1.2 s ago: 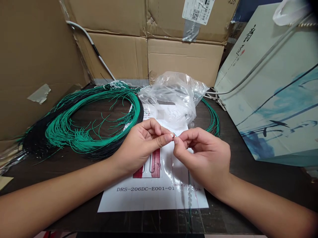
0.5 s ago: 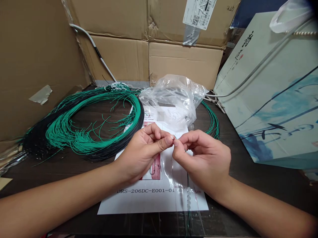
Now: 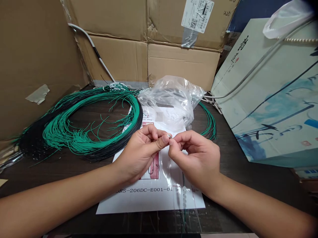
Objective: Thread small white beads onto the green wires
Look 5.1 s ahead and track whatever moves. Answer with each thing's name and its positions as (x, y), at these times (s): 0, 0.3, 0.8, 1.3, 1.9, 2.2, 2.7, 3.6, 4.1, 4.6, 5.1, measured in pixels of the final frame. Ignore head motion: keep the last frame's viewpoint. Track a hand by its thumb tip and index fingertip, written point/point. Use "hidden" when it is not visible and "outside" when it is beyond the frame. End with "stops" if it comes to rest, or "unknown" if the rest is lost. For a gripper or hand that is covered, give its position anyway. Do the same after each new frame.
green and black wire pair with white beads: (184, 181) (185, 182) (188, 181) (190, 181) (188, 179) (187, 175) (184, 175) (188, 176) (189, 175) (189, 177) (181, 173)
left hand: (172, 137)/(156, 141) (175, 140)/(171, 135) (174, 139)/(172, 135) (174, 139)/(172, 140) (175, 140)/(173, 139) (173, 137)/(172, 137) (171, 136)/(168, 134) (171, 140)/(166, 133) (171, 140)/(166, 134) (174, 144)/(167, 138) (171, 140)/(165, 130)
right hand: (170, 143)/(172, 148) (171, 144)/(172, 147) (172, 144)/(173, 147) (173, 144)/(178, 148) (174, 143)/(177, 148) (172, 140)/(173, 143) (171, 136)/(172, 139) (173, 142)/(178, 146) (174, 144)/(178, 147) (175, 144)/(181, 148) (169, 141)/(173, 144)

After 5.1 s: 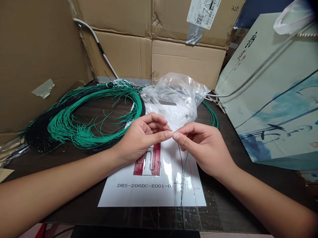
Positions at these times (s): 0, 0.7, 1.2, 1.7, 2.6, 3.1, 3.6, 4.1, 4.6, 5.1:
green and black wire pair with white beads: (183, 169) (184, 168) (184, 147) (178, 148) (180, 166) (184, 170) (186, 170) (189, 169) (188, 168) (196, 173)
left hand: (173, 136)/(167, 126) (174, 135)/(168, 128) (159, 117)/(154, 110) (152, 112)/(149, 106) (168, 126)/(161, 113) (171, 132)/(166, 119) (171, 134)/(169, 133) (171, 117)/(173, 118) (173, 114)/(170, 114) (171, 130)/(169, 126)
right hand: (171, 137)/(175, 140) (170, 136)/(172, 140) (175, 137)/(181, 143) (171, 140)/(177, 147) (170, 134)/(168, 136) (171, 133)/(172, 141) (170, 135)/(173, 140) (175, 131)/(176, 138) (175, 134)/(175, 139) (177, 133)/(178, 138)

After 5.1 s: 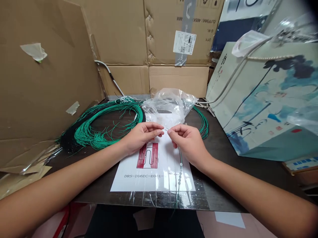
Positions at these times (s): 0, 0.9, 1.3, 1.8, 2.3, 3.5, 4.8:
green and black wire pair with white beads: (181, 161) (176, 164) (177, 165) (177, 166) (177, 165) (175, 165) (172, 160)
small white bead: (163, 130) (162, 137) (163, 138) (163, 138) (163, 138) (163, 138) (161, 134)
left hand: (163, 131)/(163, 129) (164, 137)/(163, 139) (164, 138)/(163, 140) (165, 138)/(164, 140) (166, 138)/(164, 140) (164, 137)/(165, 141) (163, 134)/(164, 134)
right hand: (166, 132)/(168, 136) (163, 141)/(166, 144) (164, 142)/(168, 145) (164, 143)/(169, 147) (164, 139)/(168, 144) (166, 140)/(167, 144) (160, 136)/(161, 139)

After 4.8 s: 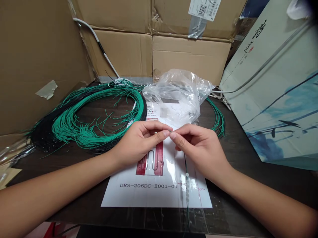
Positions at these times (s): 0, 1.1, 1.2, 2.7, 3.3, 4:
green and black wire pair with white beads: (187, 172) (184, 175) (184, 175) (183, 178) (179, 173) (178, 170)
small white bead: (170, 132) (170, 136) (171, 136) (173, 139) (171, 136) hidden
left hand: (173, 133)/(175, 133) (173, 138)/(164, 135) (174, 138)/(164, 136) (173, 141)/(167, 138) (172, 139)/(164, 131) (166, 132)/(169, 124)
right hand: (170, 136)/(170, 140) (177, 141)/(179, 146) (177, 141)/(179, 147) (176, 141)/(179, 149) (166, 142)/(169, 139) (167, 136)/(167, 139)

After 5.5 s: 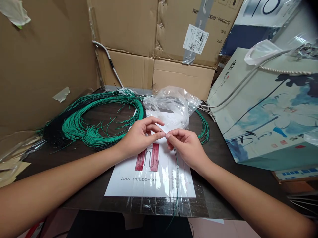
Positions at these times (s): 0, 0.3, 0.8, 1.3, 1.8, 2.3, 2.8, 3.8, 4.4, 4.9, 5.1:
green and black wire pair with white beads: (177, 164) (182, 163) (181, 168) (183, 162) (185, 165) (185, 165) (185, 166) (185, 167) (184, 168) (179, 164) (177, 164)
small white bead: hidden hidden hidden (169, 126) (167, 133) (168, 135) (168, 136) (168, 137) (168, 138) (168, 135) (167, 134)
left hand: (167, 134)/(164, 126) (167, 124)/(170, 122) (171, 123)/(172, 123) (170, 128)/(169, 126) (168, 134)/(167, 135) (168, 137)/(168, 136) (170, 138)/(167, 138) (170, 141)/(168, 140) (170, 140)/(169, 140) (169, 136)/(169, 137) (169, 136)/(168, 135)
right hand: (165, 134)/(165, 141) (171, 134)/(172, 138) (170, 138)/(169, 141) (173, 133)/(171, 138) (171, 133)/(174, 140) (171, 138)/(174, 142) (172, 140)/(174, 143) (172, 141)/(174, 144) (170, 141)/(171, 144) (167, 136)/(169, 141) (167, 137)/(169, 140)

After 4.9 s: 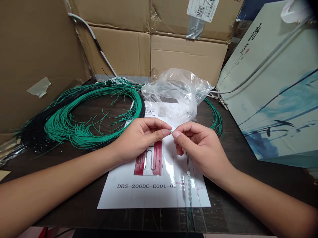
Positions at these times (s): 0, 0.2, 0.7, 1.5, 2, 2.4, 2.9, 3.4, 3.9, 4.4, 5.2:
green and black wire pair with white beads: (189, 171) (185, 170) (189, 175) (191, 177) (190, 177) (189, 178) (183, 173) (181, 173) (185, 149) stops
left hand: (173, 132)/(173, 133) (172, 133)/(172, 131) (172, 135)/(170, 133) (172, 136)/(169, 135) (173, 136)/(170, 135) (173, 137)/(170, 135) (173, 140)/(167, 133) (172, 130)/(169, 133) (154, 108)/(151, 113) stops
right hand: (170, 133)/(173, 139) (169, 135)/(173, 138) (176, 141)/(181, 145) (177, 139)/(182, 144) (177, 139)/(182, 144) (177, 142)/(183, 149) (169, 140)/(175, 144) (169, 137)/(171, 141) (178, 141)/(183, 147) stops

